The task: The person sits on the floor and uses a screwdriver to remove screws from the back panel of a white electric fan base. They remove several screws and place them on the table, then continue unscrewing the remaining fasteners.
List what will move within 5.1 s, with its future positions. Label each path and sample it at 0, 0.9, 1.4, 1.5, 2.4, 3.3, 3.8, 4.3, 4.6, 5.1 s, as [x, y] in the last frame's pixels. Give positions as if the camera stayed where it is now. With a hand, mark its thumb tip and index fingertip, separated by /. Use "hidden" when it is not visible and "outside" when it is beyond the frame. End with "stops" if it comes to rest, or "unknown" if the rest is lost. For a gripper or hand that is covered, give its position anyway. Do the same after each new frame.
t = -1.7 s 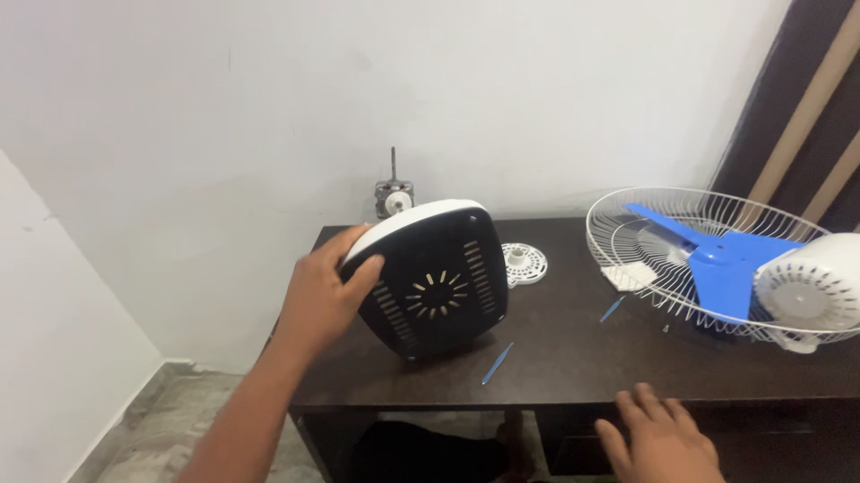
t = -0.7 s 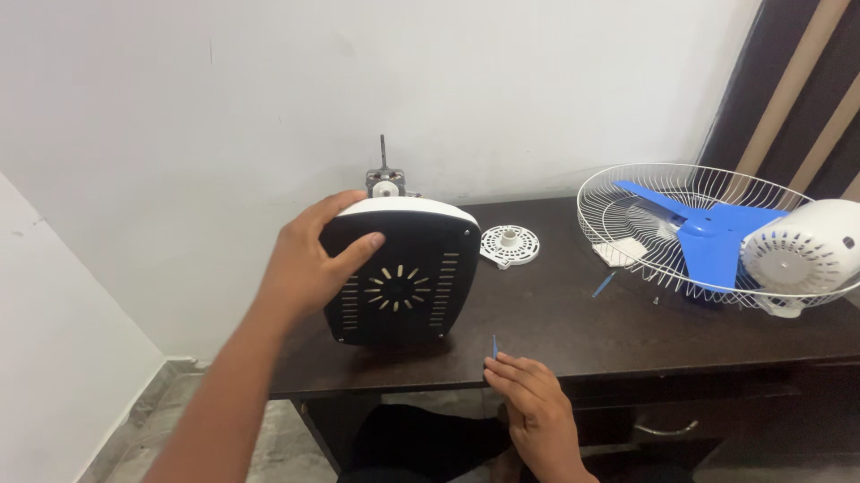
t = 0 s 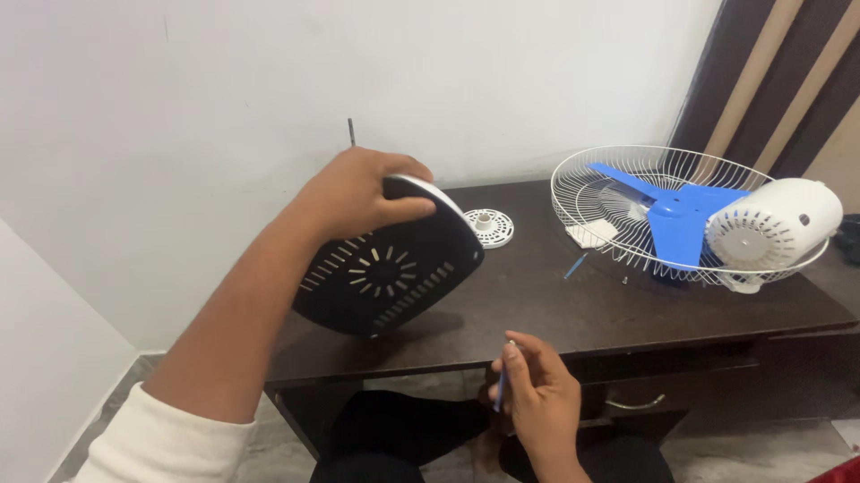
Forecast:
white fan body with black vented base: [384, 262] [411, 284] [413, 280] [413, 284] [406, 284] [409, 294] [406, 288] stops
thin blue screwdriver: [504, 378] [503, 329] [491, 323] [485, 329] [487, 327] [490, 329] [491, 321] [487, 328] [487, 326] [499, 328]
left hand: [424, 215]/[425, 187] [518, 232]/[477, 228] [512, 227]/[498, 213] [513, 227]/[501, 211] [507, 224]/[495, 218] [509, 223]/[500, 217] [508, 225]/[504, 220] [507, 225]/[501, 219] [506, 222]/[491, 221] [503, 218]/[487, 221]
right hand: [510, 351]/[506, 336] [506, 335]/[504, 329] [490, 332]/[494, 330] [491, 335]/[492, 329] [491, 329]/[486, 333] [487, 329]/[492, 323] [491, 323]/[494, 326] [487, 330]/[485, 332] [499, 335]/[491, 319] [505, 326]/[500, 339]

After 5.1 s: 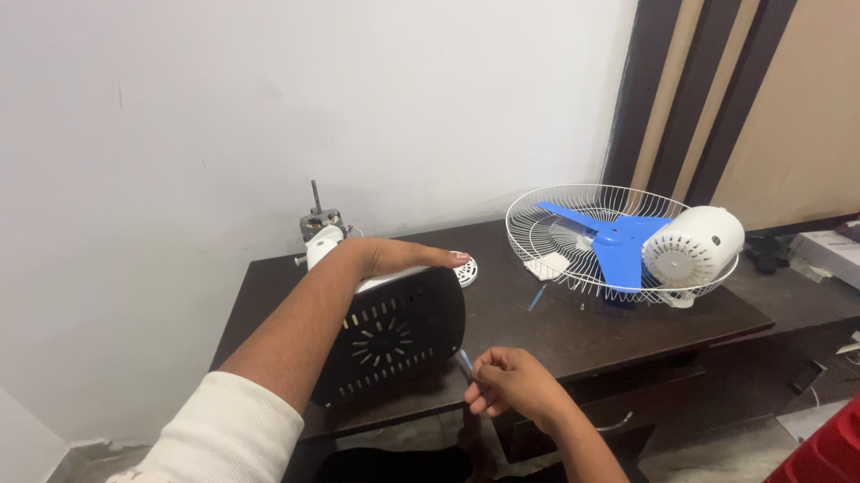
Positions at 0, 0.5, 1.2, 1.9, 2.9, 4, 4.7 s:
right hand: [476, 365]/[473, 377] [471, 368]/[470, 381] [465, 368]/[465, 386] [466, 363]/[466, 377] [460, 373]/[470, 378] [461, 367]/[459, 369] [454, 360]/[460, 369]

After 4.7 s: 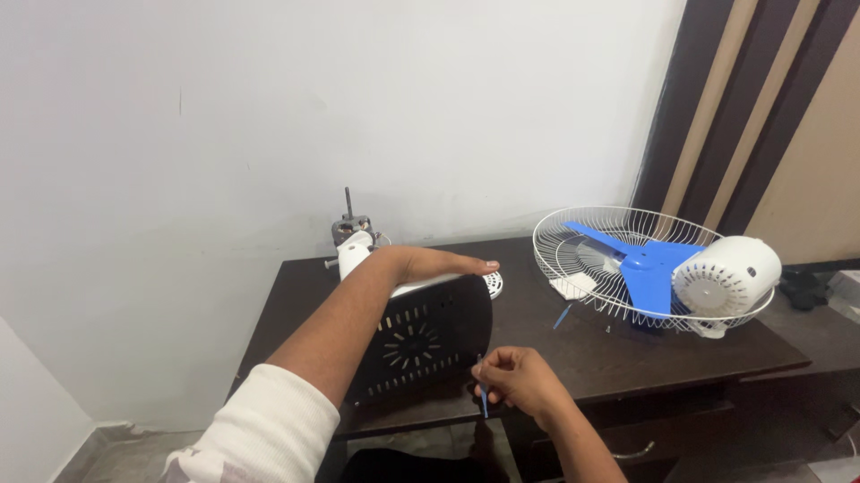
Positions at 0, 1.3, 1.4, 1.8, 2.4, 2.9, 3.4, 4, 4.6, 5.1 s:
thin blue screwdriver: [482, 388] [484, 382] [482, 386] [478, 360] [483, 362] [487, 365] [483, 363] [486, 370] [483, 363] [486, 371]
right hand: [475, 368]/[481, 378] [478, 366]/[478, 376] [475, 362]/[476, 373] [475, 366]/[484, 371] [483, 354]/[485, 375] [490, 357]/[485, 368] [486, 364]/[482, 366] [489, 372]/[484, 369] stops

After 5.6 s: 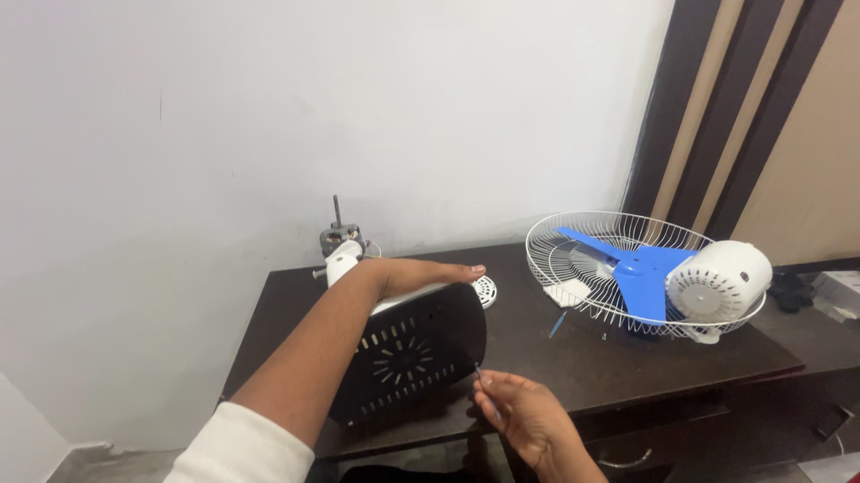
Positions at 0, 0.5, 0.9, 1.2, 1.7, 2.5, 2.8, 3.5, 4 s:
right hand: [487, 379]/[480, 377] [483, 380]/[473, 368] [487, 376]/[475, 373] [489, 371]/[477, 369] [483, 373]/[472, 370] [489, 376]/[474, 370] [487, 373]/[475, 371] [478, 367]/[475, 380] [489, 360]/[476, 375]

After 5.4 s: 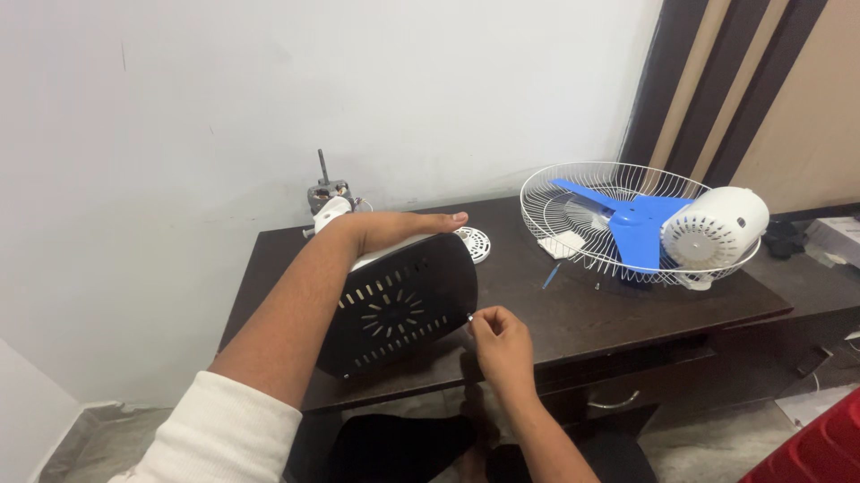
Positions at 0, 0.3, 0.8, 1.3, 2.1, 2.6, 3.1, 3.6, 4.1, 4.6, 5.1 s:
thin blue screwdriver: [473, 321] [468, 323] [469, 325] [471, 327] [469, 326] [469, 325] [470, 325] [465, 330] [474, 333] [496, 298] [483, 309]
right hand: [476, 320]/[473, 326] [467, 323]/[466, 321] [463, 329]/[465, 320] [479, 330]/[475, 330] [485, 321]/[474, 325] [474, 322]/[465, 324] [476, 324]/[471, 326] [471, 330]/[465, 323] [478, 331]/[467, 335] [491, 316]/[494, 294] [457, 329]/[477, 320]

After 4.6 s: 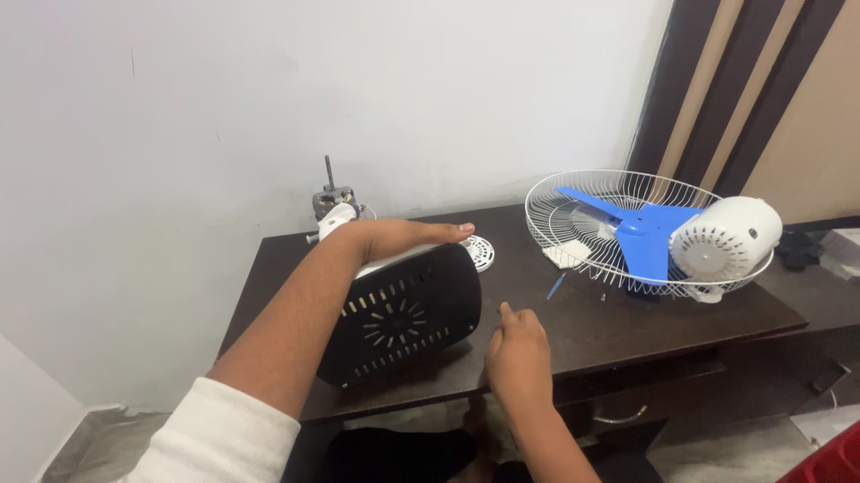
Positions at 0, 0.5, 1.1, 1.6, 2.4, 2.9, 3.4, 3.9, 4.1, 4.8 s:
thin blue screwdriver: [504, 309] [490, 319] hidden hidden hidden hidden [498, 334] [494, 350] [477, 363] [416, 406]
left hand: [468, 239]/[459, 245] [468, 235]/[452, 242] [468, 239]/[454, 241] [473, 244]/[453, 239] [473, 239]/[455, 234] [470, 236]/[453, 237] [473, 233]/[456, 232] [469, 227]/[454, 231] [482, 235]/[466, 242] [341, 342]/[335, 308]
right hand: [499, 327]/[502, 304] [464, 339]/[484, 331] [467, 333]/[476, 335] [470, 335]/[479, 335] [470, 329]/[477, 341] [468, 332]/[483, 327] [484, 357]/[496, 340] [493, 387]/[495, 365] [491, 387]/[484, 359] [423, 405]/[424, 403]

